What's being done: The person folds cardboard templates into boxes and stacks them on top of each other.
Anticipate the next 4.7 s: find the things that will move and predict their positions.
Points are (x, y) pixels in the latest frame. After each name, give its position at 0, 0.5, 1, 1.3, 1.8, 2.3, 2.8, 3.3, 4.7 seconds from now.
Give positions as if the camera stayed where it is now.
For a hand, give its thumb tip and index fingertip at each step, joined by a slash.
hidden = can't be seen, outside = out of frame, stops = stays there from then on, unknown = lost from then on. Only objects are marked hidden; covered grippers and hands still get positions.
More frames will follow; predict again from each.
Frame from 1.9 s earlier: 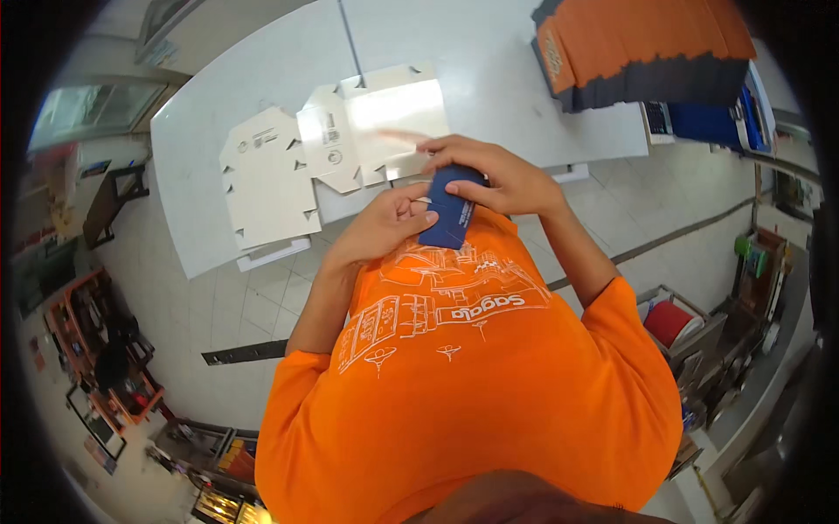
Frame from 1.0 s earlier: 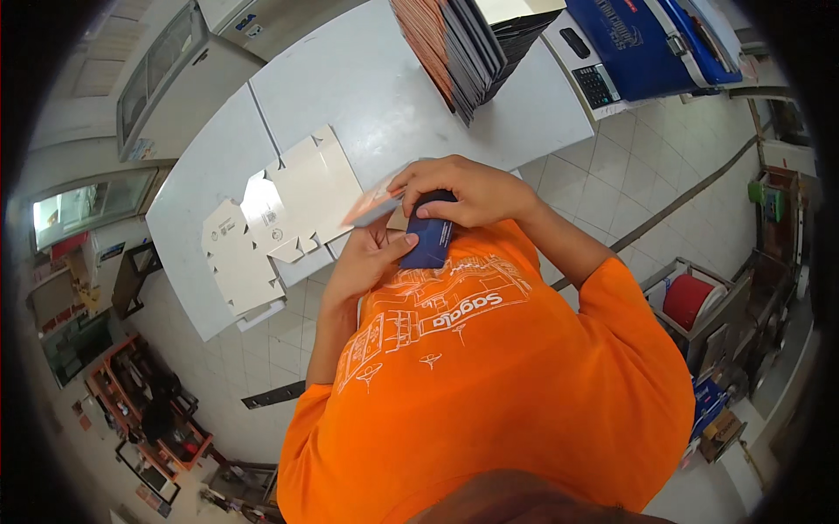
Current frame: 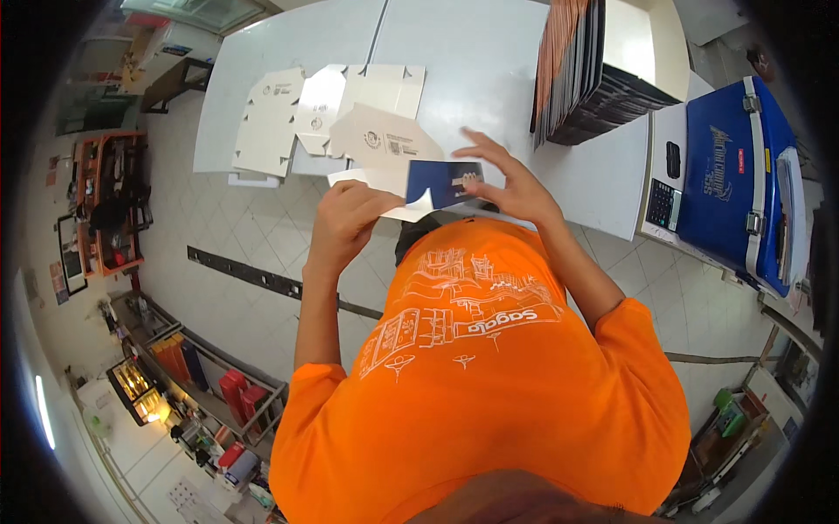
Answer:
blue and orange cardboard box: (413, 173) (443, 234) (455, 240) (434, 142) (404, 128) (333, 33) hidden (623, 18) outside
left hand: (376, 196)/(392, 192) (438, 233)/(449, 232) (454, 218)/(464, 217) (402, 130)/(424, 125) (392, 118)/(417, 118) (348, 60)/(360, 54) (719, 150)/(765, 130) (627, 137)/(643, 88) (447, 129)/(435, 114)
right hand: (466, 176)/(463, 149) (451, 228)/(445, 208) (456, 204)/(448, 189) (453, 186)/(442, 163) (449, 161)/(436, 118) (412, 105)/(403, 50) unknown

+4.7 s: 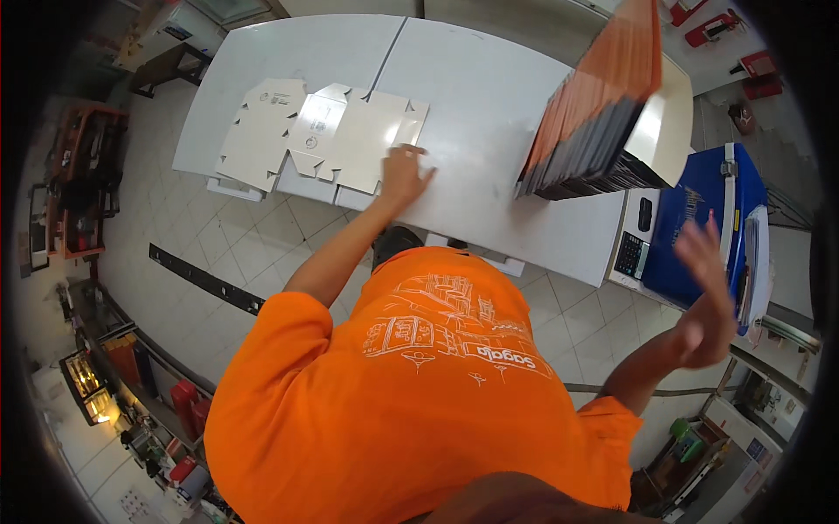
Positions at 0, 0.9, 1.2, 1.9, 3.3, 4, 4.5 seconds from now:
blue and orange cardboard box: (364, 138) (288, 101) (271, 115) (238, 80) (238, 182) (252, 184) (254, 143)
left hand: (438, 169)/(429, 153) (358, 179)/(357, 166) (285, 124)/(310, 114) (287, 99)/(304, 95) (296, 219)/(330, 193) (298, 224)/(329, 185) (305, 186)/(323, 158)
right hand: (678, 338)/(687, 244) (366, 131)/(406, 95) (333, 167)/(291, 160) (307, 121)/(294, 93) (299, 191)/(298, 178) (299, 196)/(306, 194) (297, 191)/(306, 170)

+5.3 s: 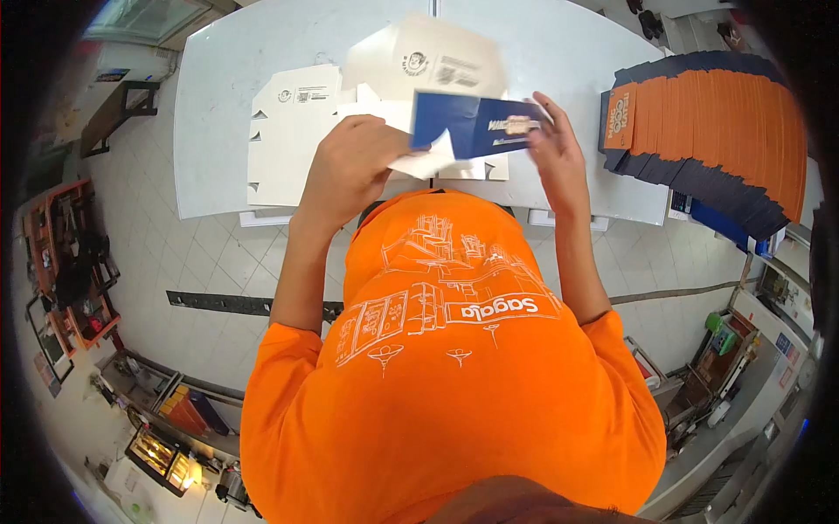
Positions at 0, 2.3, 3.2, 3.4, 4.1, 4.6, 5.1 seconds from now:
blue and orange cardboard box: (452, 115) (488, 122) hidden (785, 225) (738, 118) (741, 130) (712, 93)
left hand: (394, 155)/(418, 136) (505, 169)/(486, 103) (768, 235)/(789, 229) (709, 197)/(721, 171) (701, 186)/(721, 163) (708, 196)/(732, 175) (727, 159)/(722, 155)
right hand: (540, 124)/(534, 98) (537, 180)/(555, 153) unknown

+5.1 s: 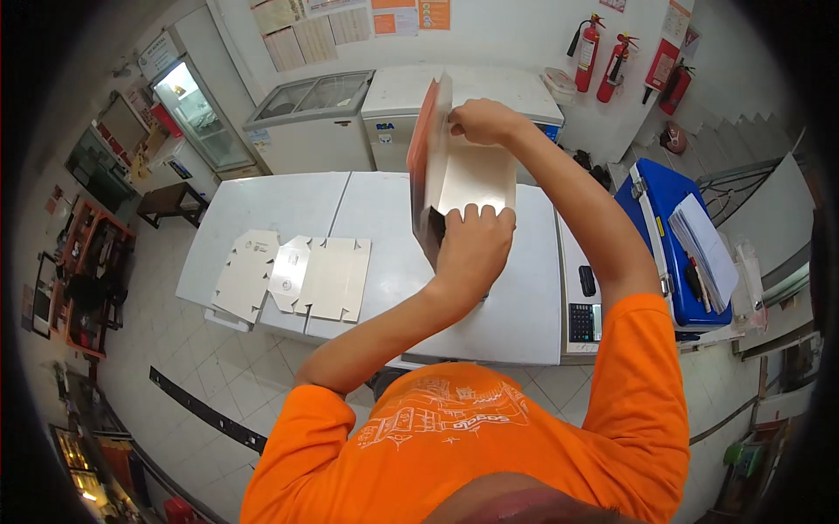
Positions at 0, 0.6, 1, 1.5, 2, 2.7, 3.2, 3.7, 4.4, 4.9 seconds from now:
blue and orange cardboard box: (465, 177) (507, 176) (456, 117) stops
blue and orange cardboard box: (323, 276) (323, 276) (319, 279) (307, 272) (222, 251) (234, 243) (240, 246) (243, 307) (252, 266) (254, 300)
left hand: (505, 225)/(492, 224) (466, 353)/(474, 341) (373, 312)/(357, 287) (344, 298)/(345, 293) (284, 318)/(290, 308) (266, 258)/(274, 252) (280, 266)/(289, 263) (279, 336)/(298, 318) (286, 300)/(284, 264) (283, 315)/(286, 313)
right hand: (462, 129)/(450, 126) (502, 120)/(496, 106) (556, 226)/(567, 202) (342, 333)/(343, 314) (287, 277)/(296, 251) (296, 301)/(276, 273) (292, 282)/(290, 260) (282, 327)/(281, 313) (320, 307)/(336, 288) (327, 330)/(332, 317)

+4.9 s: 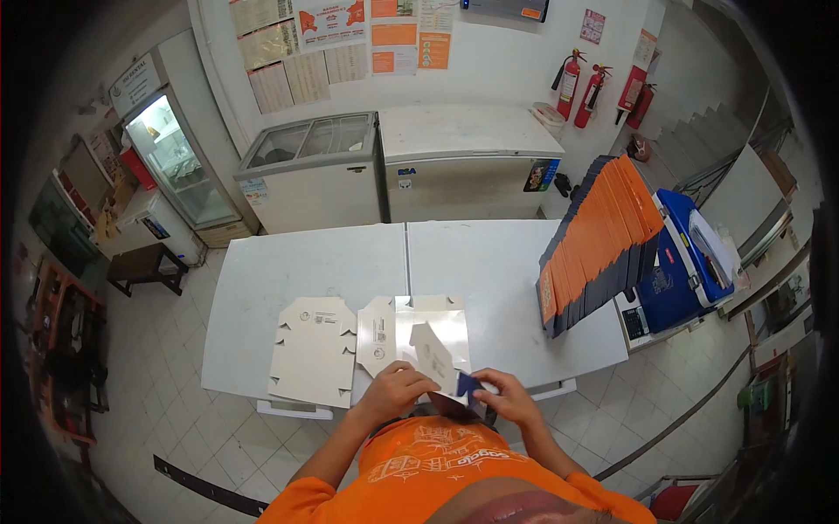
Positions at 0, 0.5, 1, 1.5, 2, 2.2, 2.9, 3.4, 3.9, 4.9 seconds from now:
blue and orange cardboard box: (448, 380) (431, 414) (440, 420) (441, 352) (426, 336) (430, 333) (558, 272) (631, 231) (609, 219) (590, 213)
left hand: (424, 387)/(433, 383) (423, 417)/(432, 417) (436, 417)/(443, 421) (429, 352)/(441, 355) (447, 351)/(456, 373) (457, 366)/(471, 370) (678, 212)/(697, 208) (623, 302)/(622, 269) (619, 293)/(621, 259) (630, 246)/(620, 244)
right hand: (475, 387)/(473, 373) (439, 416)/(433, 402) (448, 411)/(443, 400) (448, 392)/(452, 364) (467, 367)/(465, 345) (473, 371)/(474, 357) (680, 192)/(676, 175) (633, 264)/(632, 248) (607, 253)/(598, 242) (559, 181)/(548, 167)

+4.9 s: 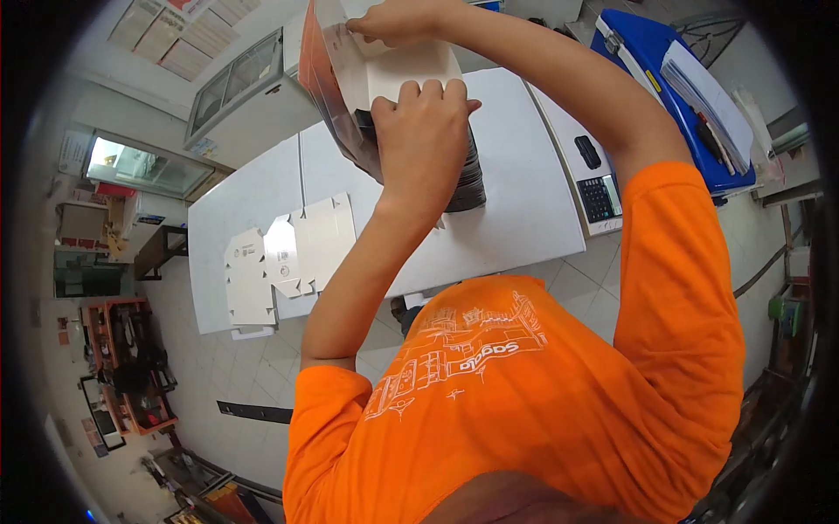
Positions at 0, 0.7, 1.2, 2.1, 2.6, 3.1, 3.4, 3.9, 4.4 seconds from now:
blue and orange cardboard box: (393, 72) (404, 41) (260, 32) stops
blue and orange cardboard box: (311, 246) (311, 246) (336, 240) (288, 263) (279, 239) (335, 283) (336, 298) (309, 276) (300, 254)
left hand: (473, 100)/(448, 103) (405, 255)/(395, 245) (365, 256)/(358, 254) (262, 272)/(269, 257) (256, 263)/(265, 249) (320, 307)/(326, 303) (318, 317)/(330, 297) (296, 301)/(281, 264) (256, 315)/(234, 269)
right hand: (380, 40)/(363, 31) (438, 8)/outside unknown

